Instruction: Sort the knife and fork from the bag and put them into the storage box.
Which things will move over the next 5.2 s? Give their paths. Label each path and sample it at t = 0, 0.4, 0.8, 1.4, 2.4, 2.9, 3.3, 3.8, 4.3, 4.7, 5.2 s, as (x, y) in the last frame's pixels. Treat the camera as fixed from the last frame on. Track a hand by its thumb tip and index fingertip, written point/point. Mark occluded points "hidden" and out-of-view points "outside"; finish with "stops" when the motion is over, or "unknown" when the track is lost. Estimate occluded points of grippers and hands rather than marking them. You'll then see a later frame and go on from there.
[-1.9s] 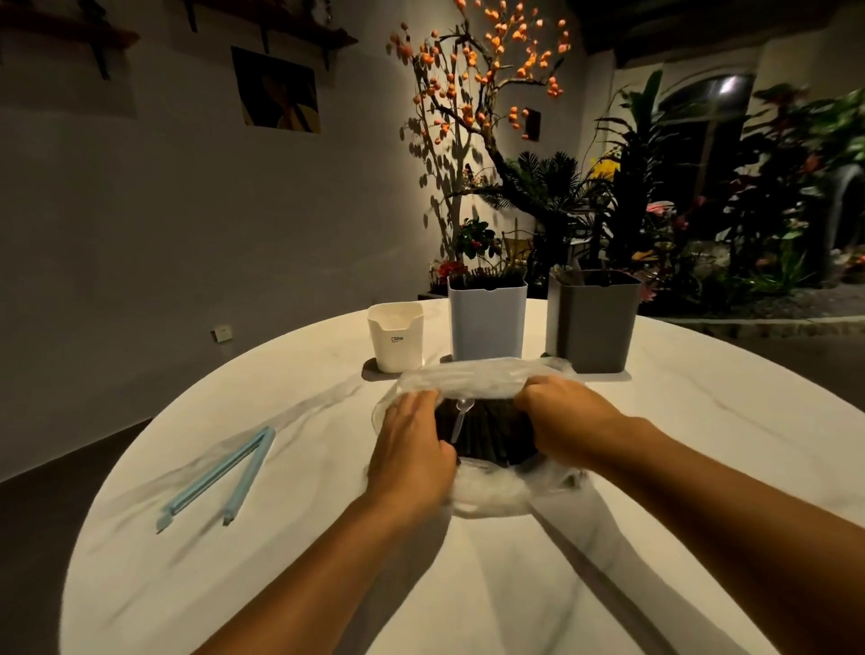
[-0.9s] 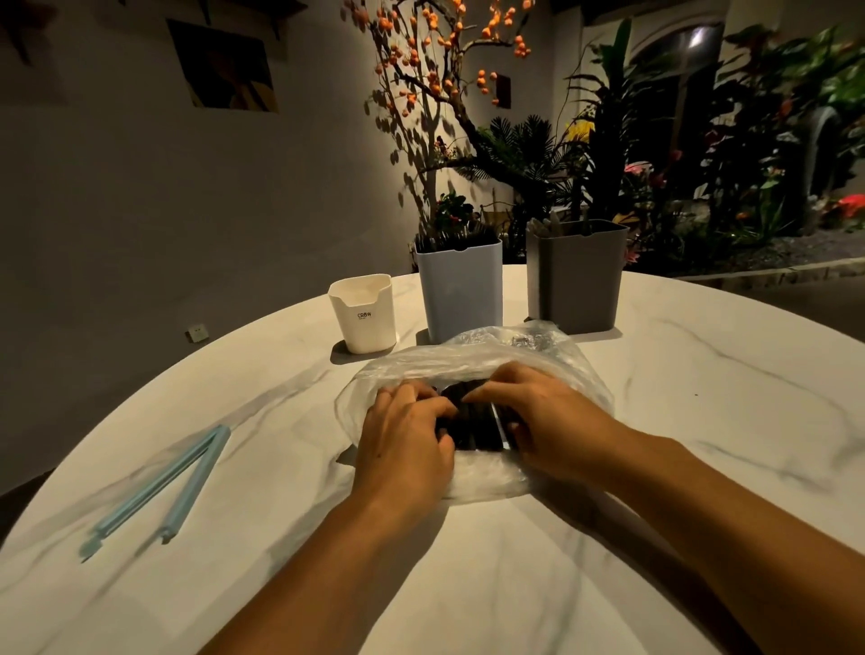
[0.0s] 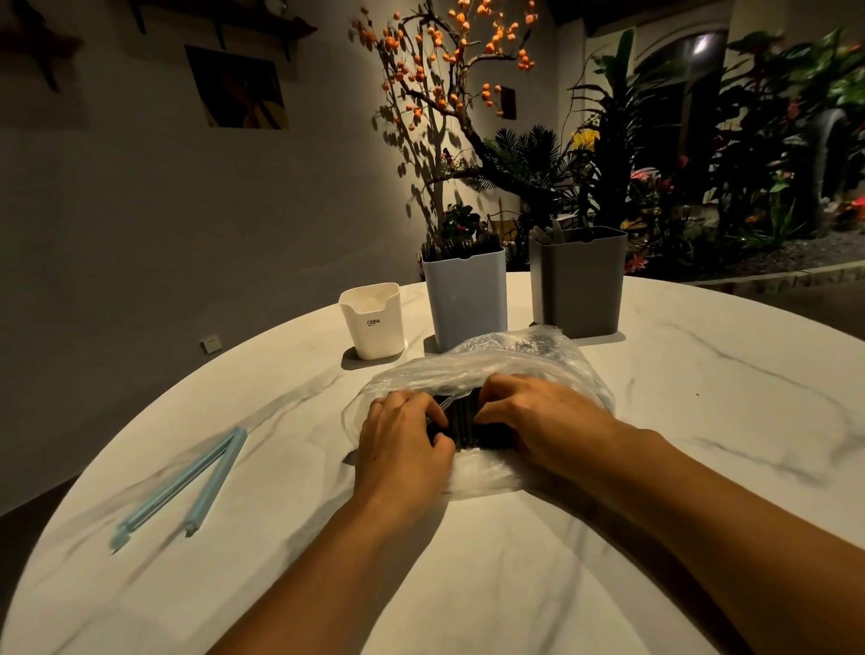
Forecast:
bunch of dark plastic knives: hidden hidden (451, 424) (458, 411) (451, 369) (428, 360) (452, 361) (476, 397) (460, 397) (465, 406) (476, 419)
left hand: (443, 423)/(444, 408) (443, 415)/(443, 404) (466, 402)/(453, 369) (469, 406)/(457, 371) (433, 347)/(426, 340) (380, 335)/(391, 342) (367, 342)/(345, 342) (485, 396)/(478, 397) (474, 402)/(473, 398) (469, 380)/(490, 418) (480, 387)/(497, 447)
right hand: (482, 448)/(456, 414) (470, 435)/(442, 396) (474, 462)/(442, 401) (470, 430)/(456, 378) (523, 343)/(494, 352) (497, 359)/(473, 363) (501, 356)/(497, 349) (516, 333)/(511, 329) (508, 346)/(495, 333) (509, 363)/(504, 337) (503, 362)/(502, 353)

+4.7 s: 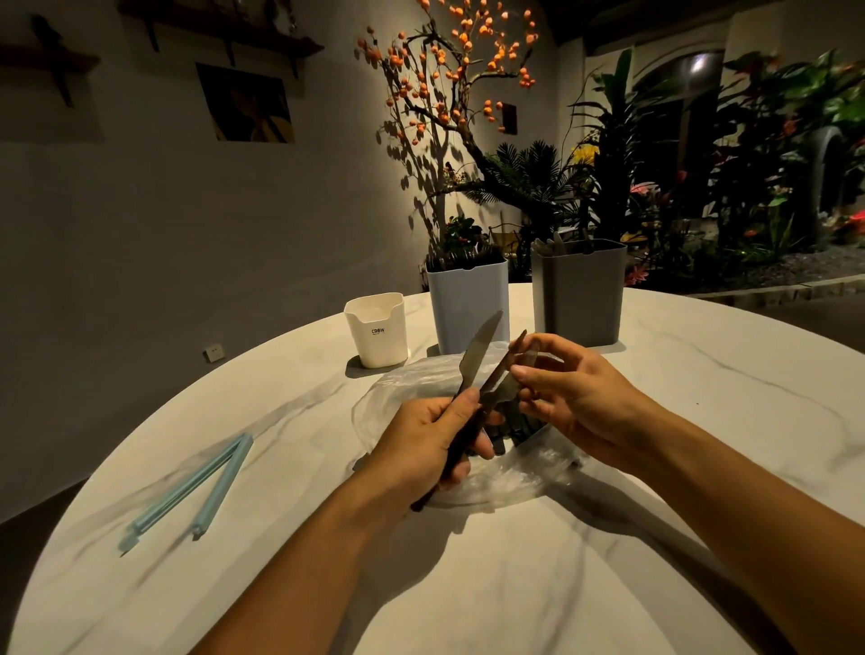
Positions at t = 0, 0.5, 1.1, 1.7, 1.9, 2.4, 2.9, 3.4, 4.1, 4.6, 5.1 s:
bunch of dark plastic knives: (469, 412) (480, 425) (475, 385) (459, 364) (463, 314) (531, 229) (602, 171) (558, 248) hidden hidden hidden
left hand: (473, 387)/(493, 424) (483, 394)/(501, 453) (483, 362)/(487, 422) (483, 379)/(492, 408) (481, 324)/(497, 346) (536, 245)/(542, 282) (569, 273)/(543, 232) (558, 287)/(534, 237) (487, 311)/(492, 318) (500, 458)/(444, 373) (505, 455)/(447, 375)
right hand: (512, 371)/(507, 345) (506, 368)/(505, 361) (473, 324)/(477, 271) (456, 329)/(428, 273) (464, 271)/(453, 212) (529, 192)/(530, 139) (619, 127)/(636, 78) (579, 258)/(554, 226) (510, 294)/(512, 297) (502, 413)/(503, 400) (471, 416)/(476, 386)

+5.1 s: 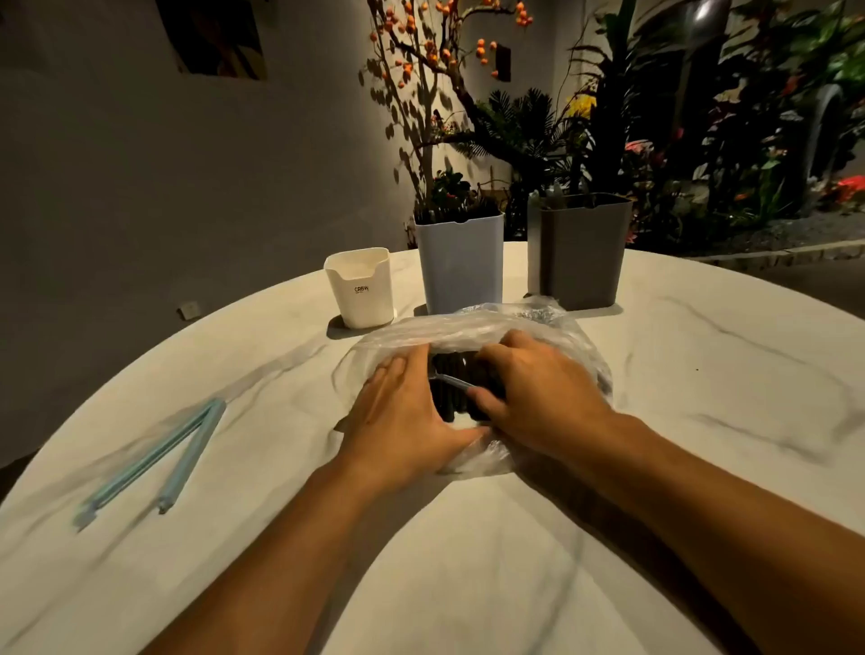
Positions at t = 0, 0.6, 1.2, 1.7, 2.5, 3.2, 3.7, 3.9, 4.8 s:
dark plastic knife: hidden hidden hidden hidden hidden (441, 383) (416, 378) (421, 373) (409, 338)
left hand: (498, 424)/(437, 338) (465, 411)/(458, 383) (465, 412)/(455, 374) (470, 409)/(445, 370) (414, 373)/(416, 370) (438, 386)/(435, 353) (432, 356)/(447, 349) (436, 350)/(448, 341) (367, 312)/(398, 316)
right hand: (463, 382)/(468, 350) (495, 407)/(463, 358) (476, 413)/(458, 366) (463, 416)/(434, 367) (463, 416)/(437, 380) (460, 432)/(442, 384) (426, 397)/(417, 350) (424, 408)/(416, 346) (498, 324)/(480, 334)

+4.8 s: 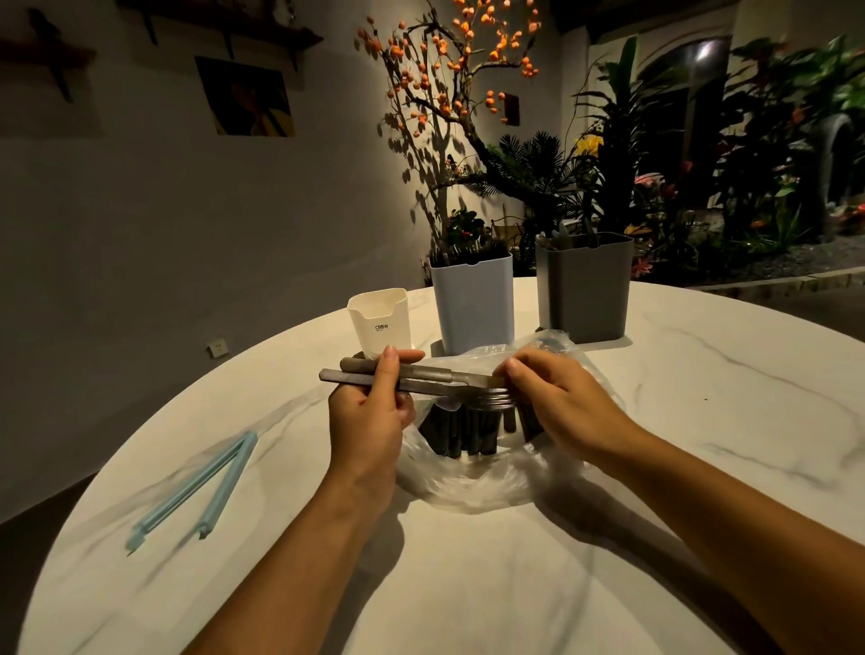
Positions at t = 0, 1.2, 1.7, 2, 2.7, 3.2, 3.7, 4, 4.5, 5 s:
dark plastic knife: (426, 373) (417, 380) (426, 393) (420, 395) (462, 400) (482, 417) (487, 389) (485, 365) (527, 287) (605, 160)
dark plastic fork: (422, 386) (406, 392) (410, 380) (416, 384) (458, 401) (476, 419) (476, 382) (469, 353) (512, 276) (494, 263)
small clear plastic spoon: hidden hidden (444, 381) (436, 379) (465, 379) (482, 397) (473, 363) (461, 342) (502, 266) (485, 253)
left hand: (388, 350)/(416, 352) (402, 360)/(419, 361) (429, 367)/(447, 372) (450, 372)/(456, 365) (422, 364)/(418, 358) (498, 419)/(488, 401) (480, 369)/(492, 407) (474, 352)/(491, 368) (511, 268)/(536, 302) (488, 264)/(506, 279)
right hand: (508, 358)/(492, 368) (496, 379)/(476, 388) (484, 360)/(462, 377) (491, 361)/(477, 369) (511, 361)/(505, 362) (492, 370)/(487, 362) (496, 347)/(497, 325) (490, 342)/(498, 289) (530, 262)/(533, 208) (624, 131)/(649, 76)

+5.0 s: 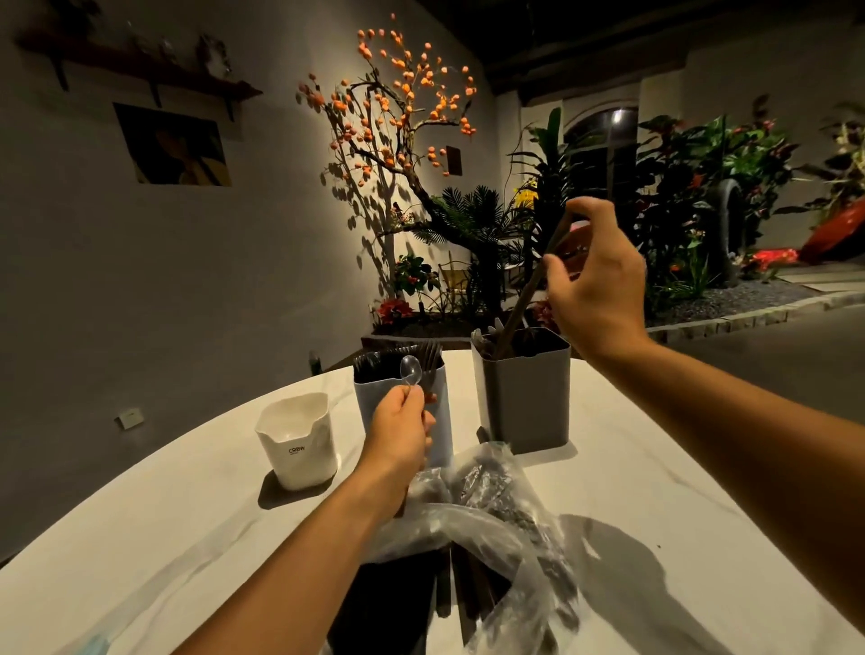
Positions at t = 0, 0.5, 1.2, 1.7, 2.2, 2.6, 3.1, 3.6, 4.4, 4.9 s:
dark plastic fork: (420, 388) (419, 379) (402, 352) hidden hidden hidden hidden hidden hidden hidden
small clear plastic spoon: (409, 377) (405, 372) (312, 395) (290, 374) hidden hidden hidden hidden hidden hidden
left hand: (414, 389)/(434, 407) (408, 379)/(433, 394) (303, 404)/(330, 414) (256, 418)/(267, 405) (224, 457)/(242, 436) (254, 461)/(272, 454) (359, 628)/(363, 542) (362, 619)/(373, 544) (351, 615)/(361, 564) (407, 635)/(399, 576)
right hand: (550, 256)/(570, 206) (443, 325)/(441, 313) (402, 325)/(396, 321) (299, 354)/(296, 343) (304, 418)/(281, 401) (308, 444)/(314, 442) (431, 602)/(404, 569) (412, 640)/(380, 591) (437, 647)/(417, 604) outside/(376, 610)

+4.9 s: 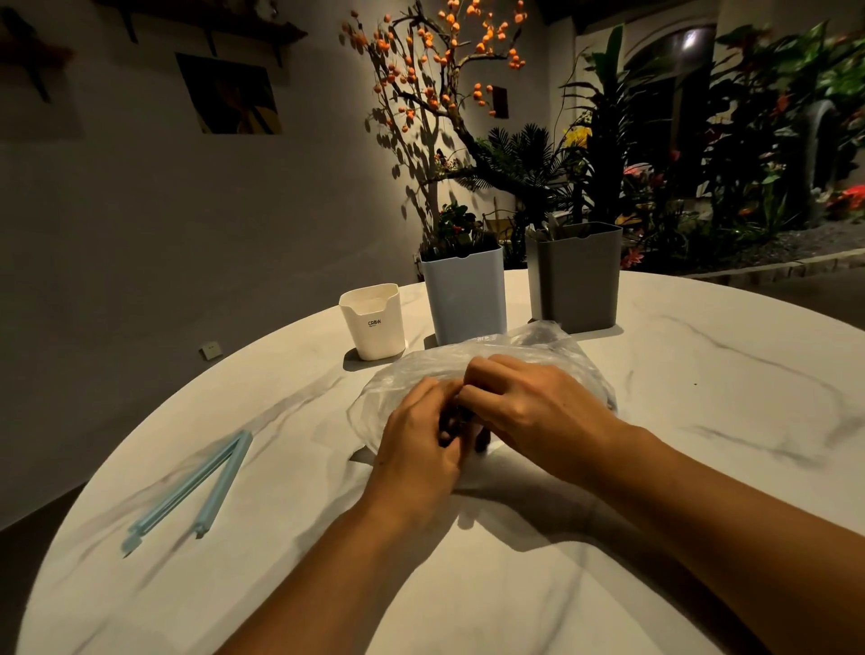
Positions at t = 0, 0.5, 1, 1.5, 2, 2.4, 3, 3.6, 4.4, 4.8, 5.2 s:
bunch of dark plastic knives: (457, 421) (440, 412) (433, 371) (415, 364) (416, 371) (443, 353) (460, 393) (469, 404) (513, 316) (537, 277) (573, 243)
left hand: (479, 415)/(472, 376) (429, 372)/(452, 375) (444, 363)/(439, 360) (396, 345)/(407, 345) (405, 355)/(421, 362) (438, 361)/(459, 397) (482, 403)/(464, 380) (471, 384)/(495, 415) (470, 340)/(501, 368) (515, 289)/(534, 330) (554, 257)/(564, 299)
right hand: (477, 437)/(455, 393) (454, 440)/(427, 383) (495, 354)/(488, 356) (501, 336)/(488, 377) (465, 371)/(456, 371) (488, 347)/(483, 343) (492, 353)/(494, 357) (504, 345)/(490, 347) (539, 252)/(541, 208) (556, 223)/(564, 168) (597, 201)/(602, 160)

